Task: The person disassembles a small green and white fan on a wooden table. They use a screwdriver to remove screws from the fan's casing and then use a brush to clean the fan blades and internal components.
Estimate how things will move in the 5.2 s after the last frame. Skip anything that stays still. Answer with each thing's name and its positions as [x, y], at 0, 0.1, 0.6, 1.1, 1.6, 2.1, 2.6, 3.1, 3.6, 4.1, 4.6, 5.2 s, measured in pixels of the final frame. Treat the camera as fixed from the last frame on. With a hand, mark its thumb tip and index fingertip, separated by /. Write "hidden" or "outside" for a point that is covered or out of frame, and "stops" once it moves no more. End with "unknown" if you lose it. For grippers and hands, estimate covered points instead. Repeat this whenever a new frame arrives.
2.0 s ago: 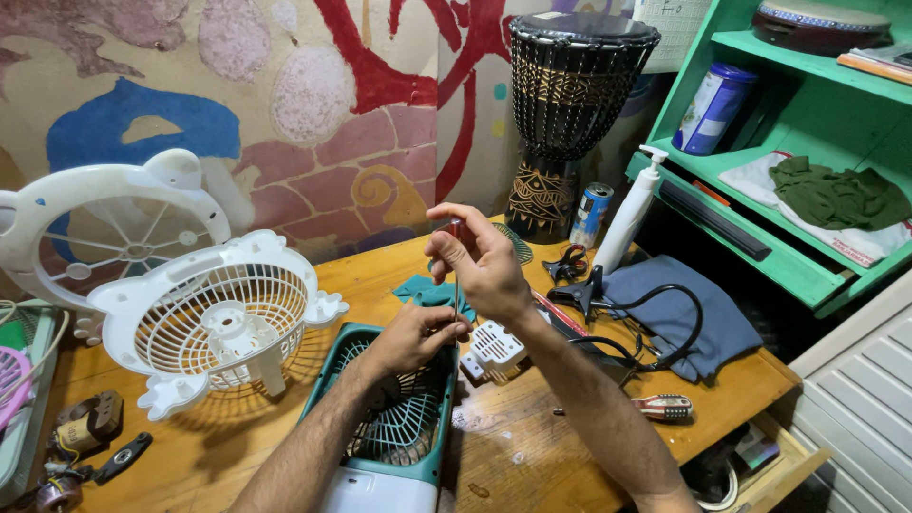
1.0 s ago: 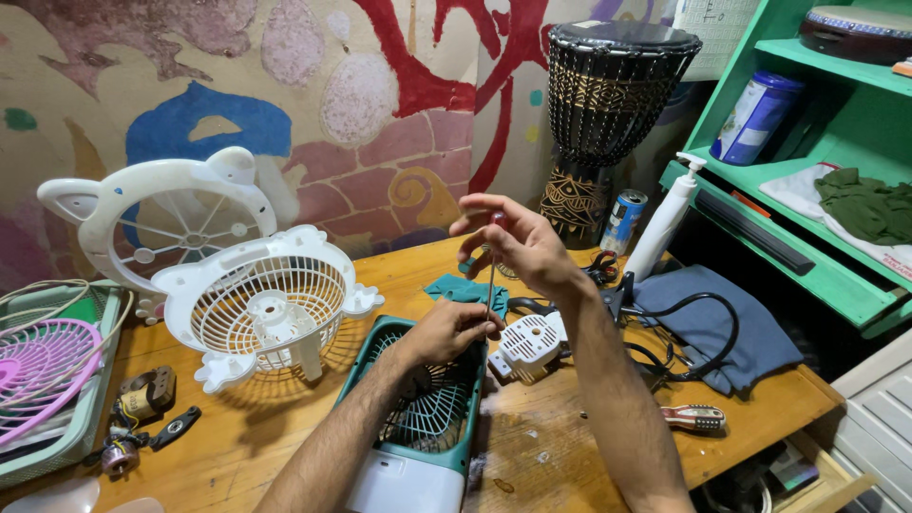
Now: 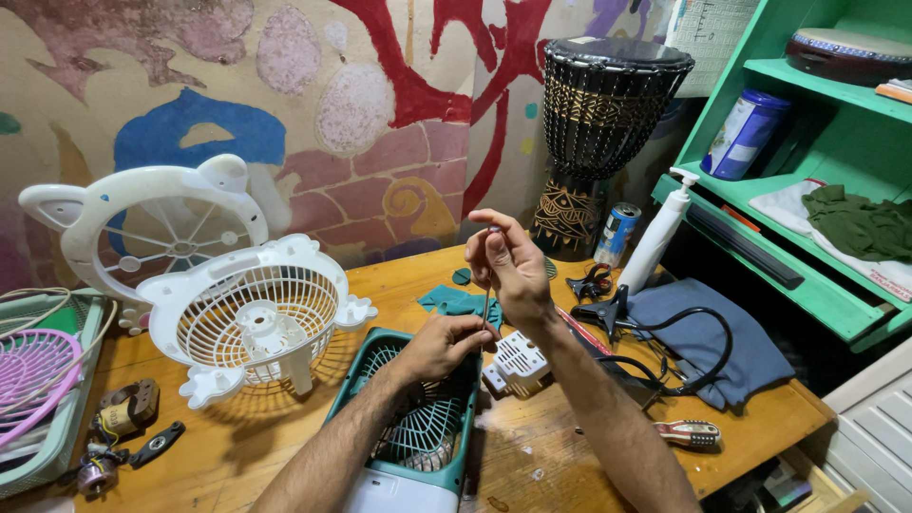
right hand: [492, 239]/[473, 218] [507, 231]/[477, 215] [481, 242]/[481, 221] [504, 250]/[477, 224] [476, 252]/[493, 218] [494, 252]/[469, 228] [466, 247]/[480, 217] [484, 257]/[465, 230] [477, 252]/[484, 215] [481, 255]/[484, 217] [491, 255]/[478, 230] [478, 254]/[490, 224]

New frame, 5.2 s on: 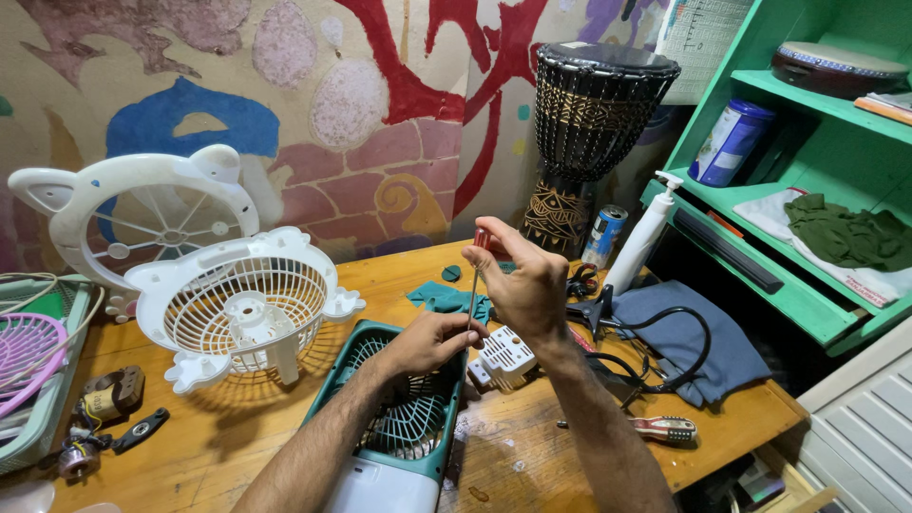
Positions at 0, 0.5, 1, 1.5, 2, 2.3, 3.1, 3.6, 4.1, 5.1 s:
long screwdriver with translucent red handle: [475, 278] [472, 275] [472, 274] [473, 272] [477, 280] [541, 247] [538, 401] [540, 404] [539, 421] [539, 421]
left hand: [475, 337]/[485, 335] [473, 338]/[484, 336] [473, 338]/[484, 334] [474, 338]/[484, 333] [477, 347]/[484, 330] [463, 369]/[468, 339] [449, 405]/[452, 371] [454, 403]/[454, 366] [397, 451]/[396, 425] outside
right hand: [466, 247]/[479, 217] [478, 248]/[468, 212] [471, 250]/[474, 215] [468, 248]/[482, 215] [475, 239]/[490, 209] [543, 211]/[553, 178] [489, 449]/[473, 438] [490, 457]/[476, 433] [435, 461]/[415, 436] outside

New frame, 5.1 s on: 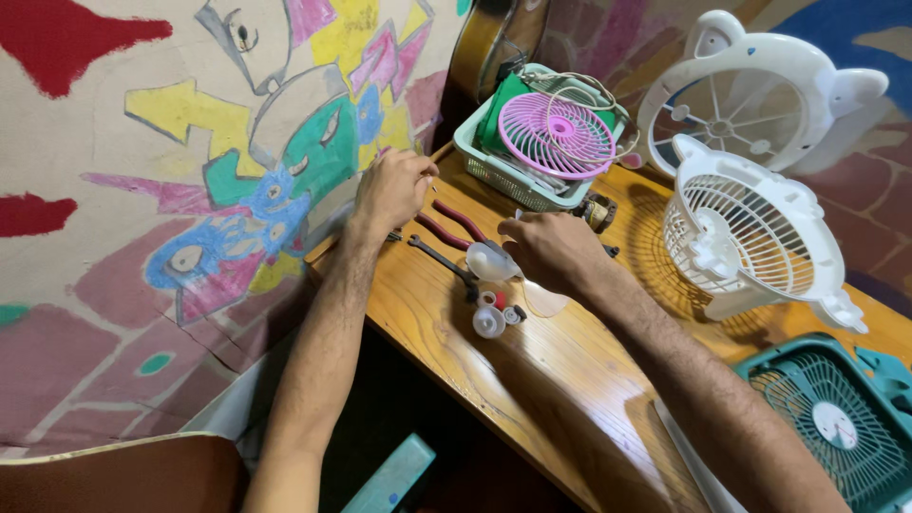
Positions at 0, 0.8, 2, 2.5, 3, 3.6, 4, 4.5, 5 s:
small metal screw: [432, 185] hidden [632, 342] outside outside [903, 503] [895, 495] hidden hidden
left hand: [430, 177]/[432, 172] [428, 174]/[423, 170] [624, 340]/[614, 301] outside outside outside outside outside outside
right hand: [505, 246]/[503, 232] [457, 205]/[457, 191] [641, 360]/[645, 348] outside outside outside outside/[911, 500] outside outside

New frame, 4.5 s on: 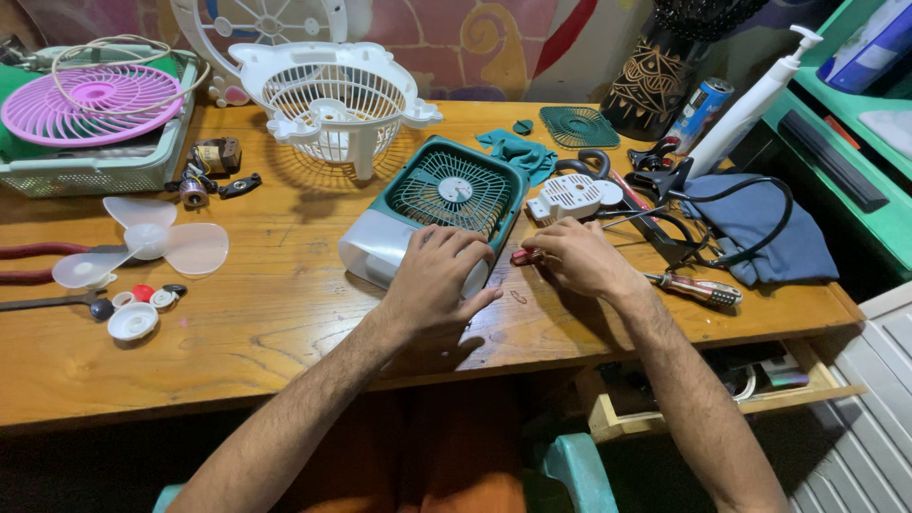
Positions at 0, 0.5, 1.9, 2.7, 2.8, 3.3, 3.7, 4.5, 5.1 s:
long screwdriver with translucent red handle: [587, 232] [603, 183] [564, 102] [558, 99] [557, 98] [555, 98] [557, 98] [545, 105] [554, 103]
left hand: [499, 293]/[486, 257] [506, 244]/[495, 221] [526, 189]/[531, 186] [524, 198]/[522, 189] [525, 198]/[523, 189] [524, 196]/[521, 187] [523, 200]/[519, 190] [524, 198]/[510, 188] [518, 202]/[516, 196]
right hand: [546, 267]/[527, 247] [571, 200]/[560, 173] [565, 82]/[581, 49] [558, 80]/[568, 51] [559, 79]/[566, 49] [561, 74]/[564, 47] [563, 81]/[556, 66] [542, 83]/[548, 72] [572, 67]/[571, 32]

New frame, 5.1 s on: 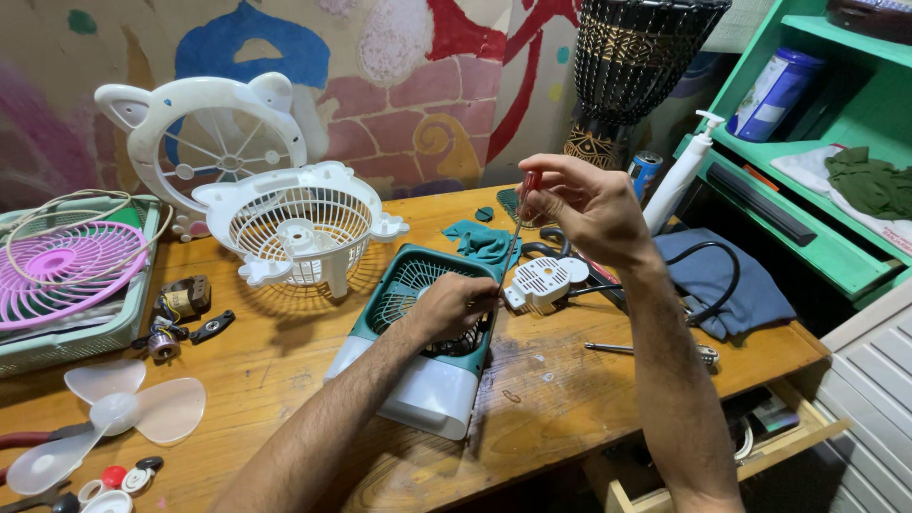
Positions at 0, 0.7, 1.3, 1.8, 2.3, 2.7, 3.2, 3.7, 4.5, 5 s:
long screwdriver with translucent red handle: [519, 228] [512, 233] [510, 229] [506, 218] [505, 226] [513, 218] [502, 228] [512, 224] [497, 225] [501, 231]
right hand: [529, 197]/[521, 167] [494, 182]/[533, 200] [504, 201]/[503, 174] [508, 189]/[506, 150] [500, 202]/[508, 169] [504, 193]/[528, 155] [504, 207]/[492, 177] [503, 197]/[522, 159] [495, 196]/[488, 167] [492, 198]/[506, 166]

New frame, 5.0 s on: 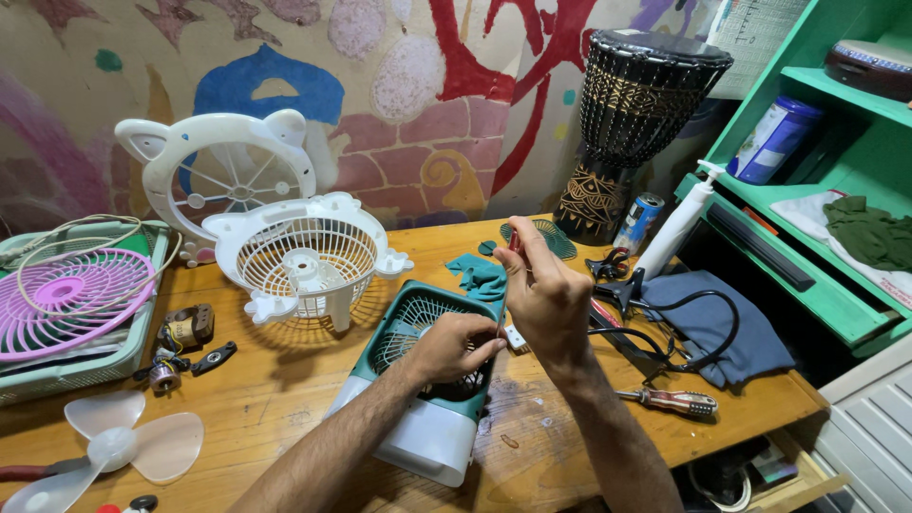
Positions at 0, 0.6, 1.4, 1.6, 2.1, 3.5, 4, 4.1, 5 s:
long screwdriver with translucent red handle: [507, 279] [509, 283] [514, 279] [515, 283] [511, 285] [514, 274] [511, 276] [513, 275] [596, 269]
left hand: [500, 345]/[503, 338] [502, 347]/[503, 342] [503, 346]/[505, 339] [502, 346]/[504, 337] [499, 347]/[499, 342] [500, 345]/[505, 338] [502, 344]/[506, 329] [502, 344]/[506, 330] [492, 410]/[486, 361]
right hand: [499, 245]/[515, 216] [523, 266]/[499, 233] [503, 251]/[516, 219] [506, 249]/[523, 217] [532, 276]/[499, 239] [521, 250]/[507, 207] [509, 247]/[504, 219] [509, 245]/[509, 217] [622, 200]/[626, 175]

